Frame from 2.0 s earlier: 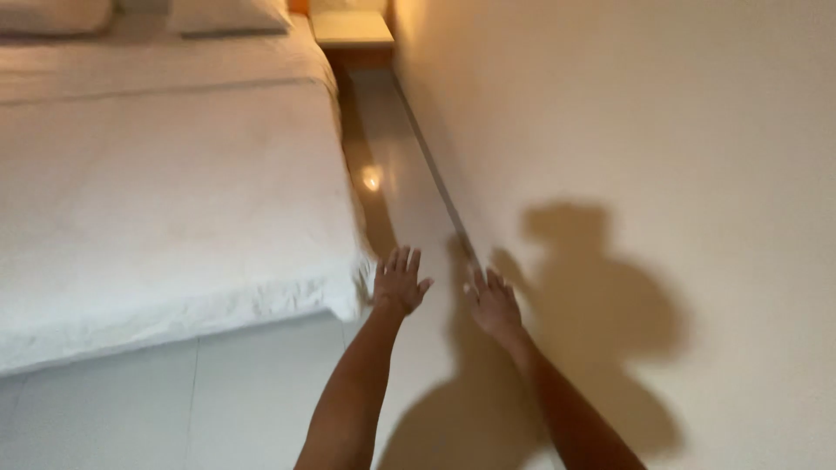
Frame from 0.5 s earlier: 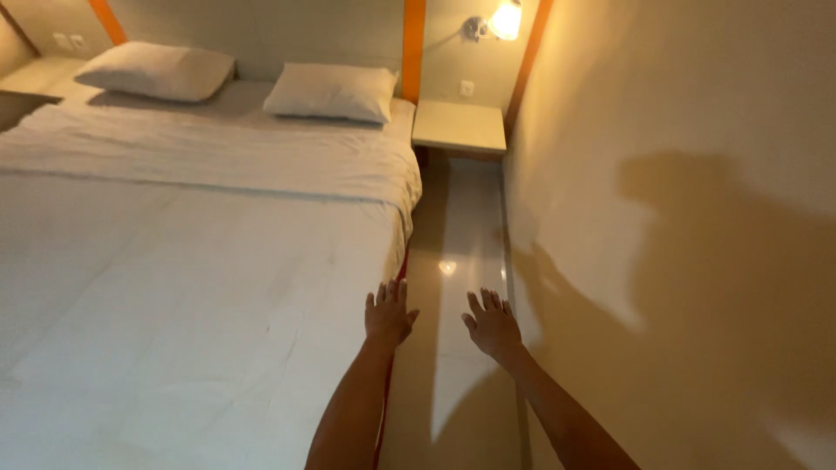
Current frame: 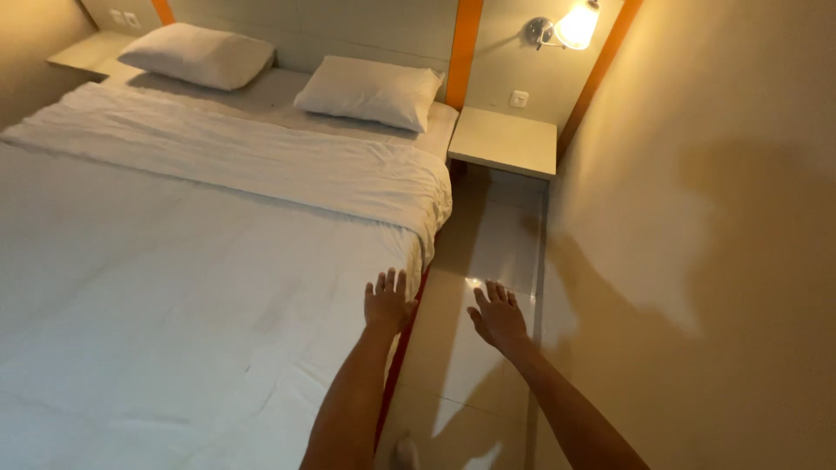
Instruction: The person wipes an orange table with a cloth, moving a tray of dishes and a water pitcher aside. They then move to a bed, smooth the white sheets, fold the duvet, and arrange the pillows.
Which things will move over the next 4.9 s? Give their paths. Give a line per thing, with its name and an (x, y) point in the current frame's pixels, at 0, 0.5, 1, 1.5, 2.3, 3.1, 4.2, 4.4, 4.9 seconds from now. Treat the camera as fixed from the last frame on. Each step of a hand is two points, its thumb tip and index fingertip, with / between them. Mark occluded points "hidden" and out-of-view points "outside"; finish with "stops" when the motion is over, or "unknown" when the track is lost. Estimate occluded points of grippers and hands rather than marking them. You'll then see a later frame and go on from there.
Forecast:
white duvet: (202, 261) (202, 261) (202, 261) (202, 261) (295, 151) (301, 148) (327, 161) (328, 157) (321, 151)
left hand: (417, 300)/(402, 269) (421, 230)/(409, 206) (411, 191)/(393, 177) (392, 183)/(379, 171) (377, 138)/(362, 131) (379, 139)/(368, 131) (409, 177)/(412, 168) (408, 176)/(411, 169) (414, 167)/(403, 157)
right hand: (471, 307)/(479, 287) (475, 228)/(478, 214) (452, 170)/(450, 160) (426, 159)/(419, 147) (379, 141)/(370, 134) (392, 109)/(392, 99) (418, 184)/(417, 173) (418, 180)/(418, 174) (426, 186)/(426, 175)

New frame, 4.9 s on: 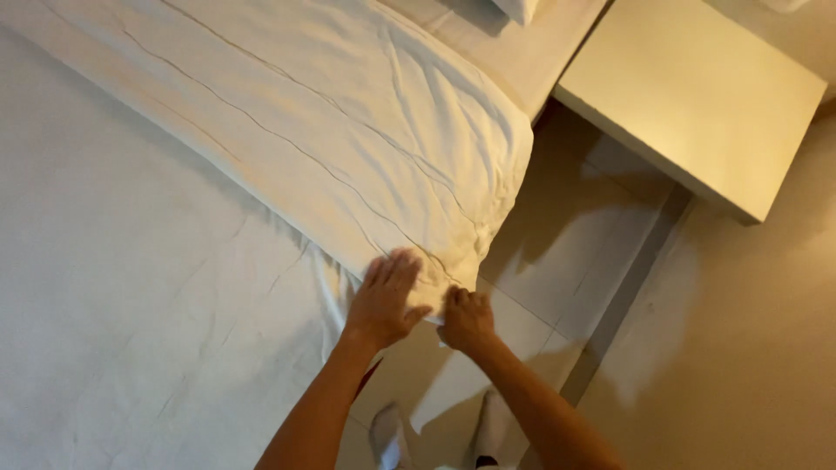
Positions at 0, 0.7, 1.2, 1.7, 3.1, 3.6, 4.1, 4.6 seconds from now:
white duvet: (235, 196) (205, 194) (169, 210) (142, 238) (128, 212) (131, 204) (106, 177) (19, 244)
left hand: (425, 307)/(416, 262) (318, 199)/(280, 180) (277, 224)/(268, 210) (260, 210)/(237, 183) (307, 191)/(267, 165) (304, 167)/(265, 142) (283, 200)/(236, 181) (298, 231)/(251, 205)
right hand: (441, 320)/(456, 286) (481, 105)/(488, 75) (474, 75)/(469, 58) (280, 199)/(261, 163) (335, 124)/(324, 89) (353, 97)/(337, 59) (387, 91)/(379, 51) (429, 123)/(432, 87)

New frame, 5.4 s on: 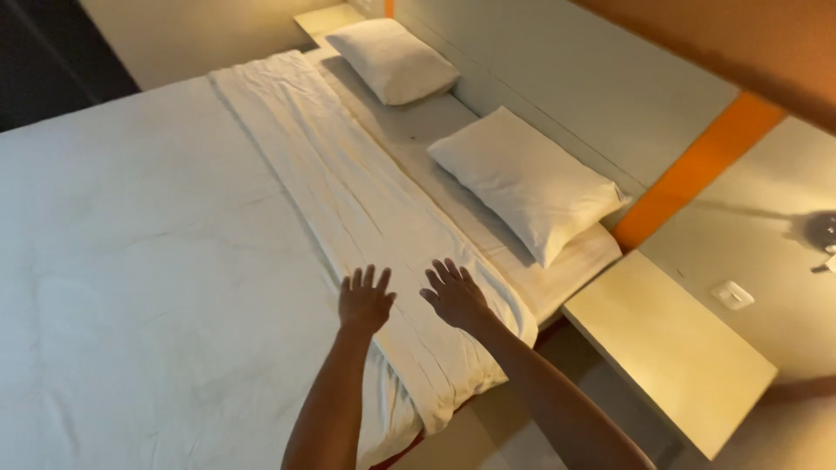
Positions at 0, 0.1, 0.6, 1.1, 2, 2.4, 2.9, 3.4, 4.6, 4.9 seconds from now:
left hand: (393, 294)/(386, 268) (395, 297)/(387, 269) (340, 324)/(328, 286) (187, 404)/(168, 357) outside outside outside outside outside outside
right hand: (423, 292)/(429, 270) (423, 294)/(429, 270) (390, 306)/(401, 278) (256, 377)/(278, 335) (23, 411)/(72, 366) outside outside outside outside outside

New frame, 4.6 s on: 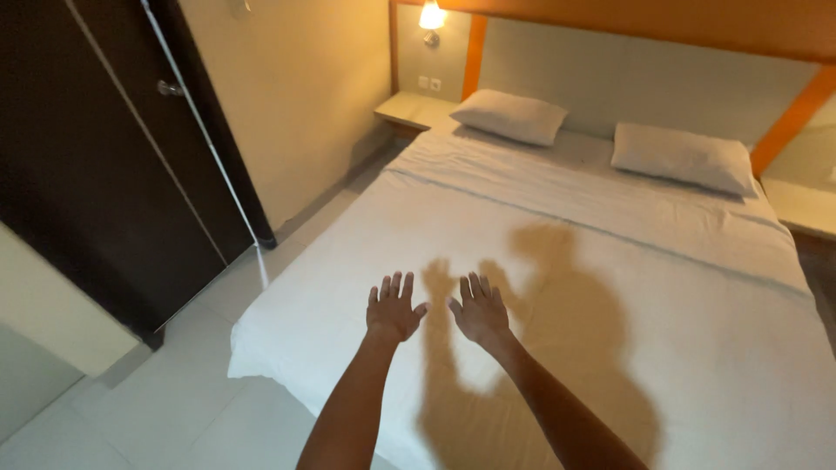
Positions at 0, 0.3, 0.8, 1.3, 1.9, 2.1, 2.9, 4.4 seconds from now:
white duvet: (536, 294) (536, 294) (536, 294) (536, 294) (536, 294) (536, 294) (536, 294) (455, 177)
left hand: (428, 306)/(409, 275) (379, 296)/(367, 267) (342, 262)/(340, 236) (349, 202)/(349, 183) (355, 179)/(361, 163) (346, 168)/(354, 154) (369, 128)/(377, 116) (442, 163)/(453, 156)
right hand: (449, 300)/(466, 278) (406, 294)/(427, 275) (369, 262)/(392, 249) (371, 200)/(392, 193) (366, 192)/(386, 187) (358, 178)/(377, 175) (390, 156)/(403, 144) (436, 182)/(447, 173)

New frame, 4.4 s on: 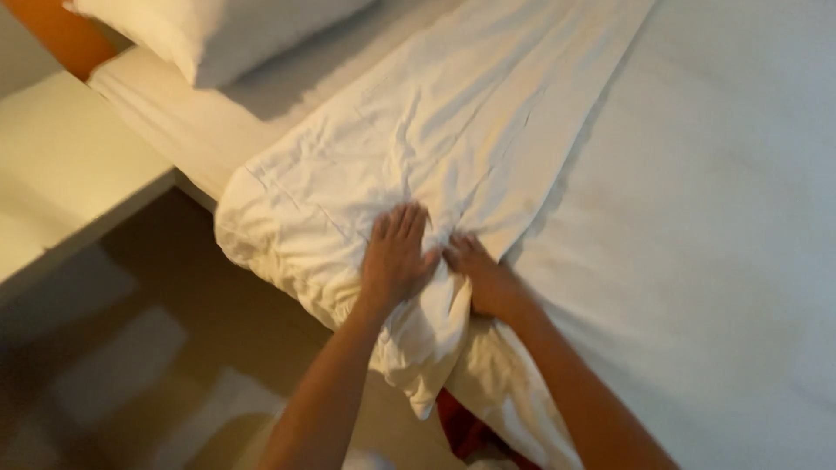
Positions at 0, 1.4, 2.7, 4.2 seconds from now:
white duvet: (588, 222) (558, 255) (560, 202) (552, 264)
left hand: (435, 251)/(419, 208) (474, 297)/(462, 240) (258, 156)/(242, 132) (389, 277)/(396, 251)
right hand: (456, 292)/(443, 250) (499, 261)/(507, 215) (422, 285)/(431, 240) (458, 292)/(454, 269)

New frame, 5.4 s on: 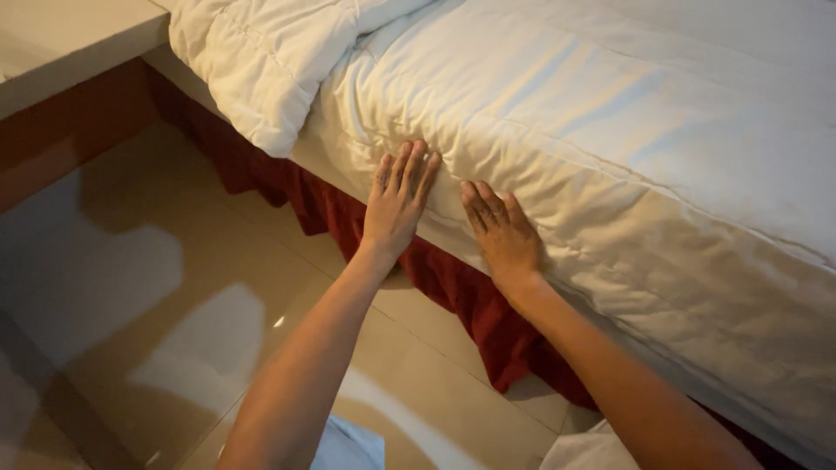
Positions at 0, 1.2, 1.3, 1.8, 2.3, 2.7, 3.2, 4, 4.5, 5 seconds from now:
white duvet: (588, 150) (574, 148) (571, 140) (533, 127) (505, 117) (494, 115) (473, 105) (457, 99) (453, 97) (445, 81)
left hand: (411, 194)/(433, 152) (397, 188)/(395, 155) (393, 190)/(392, 161) (388, 201)/(389, 178) (334, 172)/(333, 144) (341, 185)/(344, 157) (327, 167)/(321, 140) (239, 94)/(206, 69) (209, 120)/(203, 86) (248, 149)/(244, 129)
right hand: (487, 222)/(463, 189) (431, 240)/(421, 205) (435, 238)/(425, 203) (415, 201)/(406, 168) (389, 208)/(377, 172) (362, 190)/(356, 164) (340, 189)/(327, 153) (328, 185)/(333, 171) (321, 194)/(320, 184) (296, 112)/(263, 77)

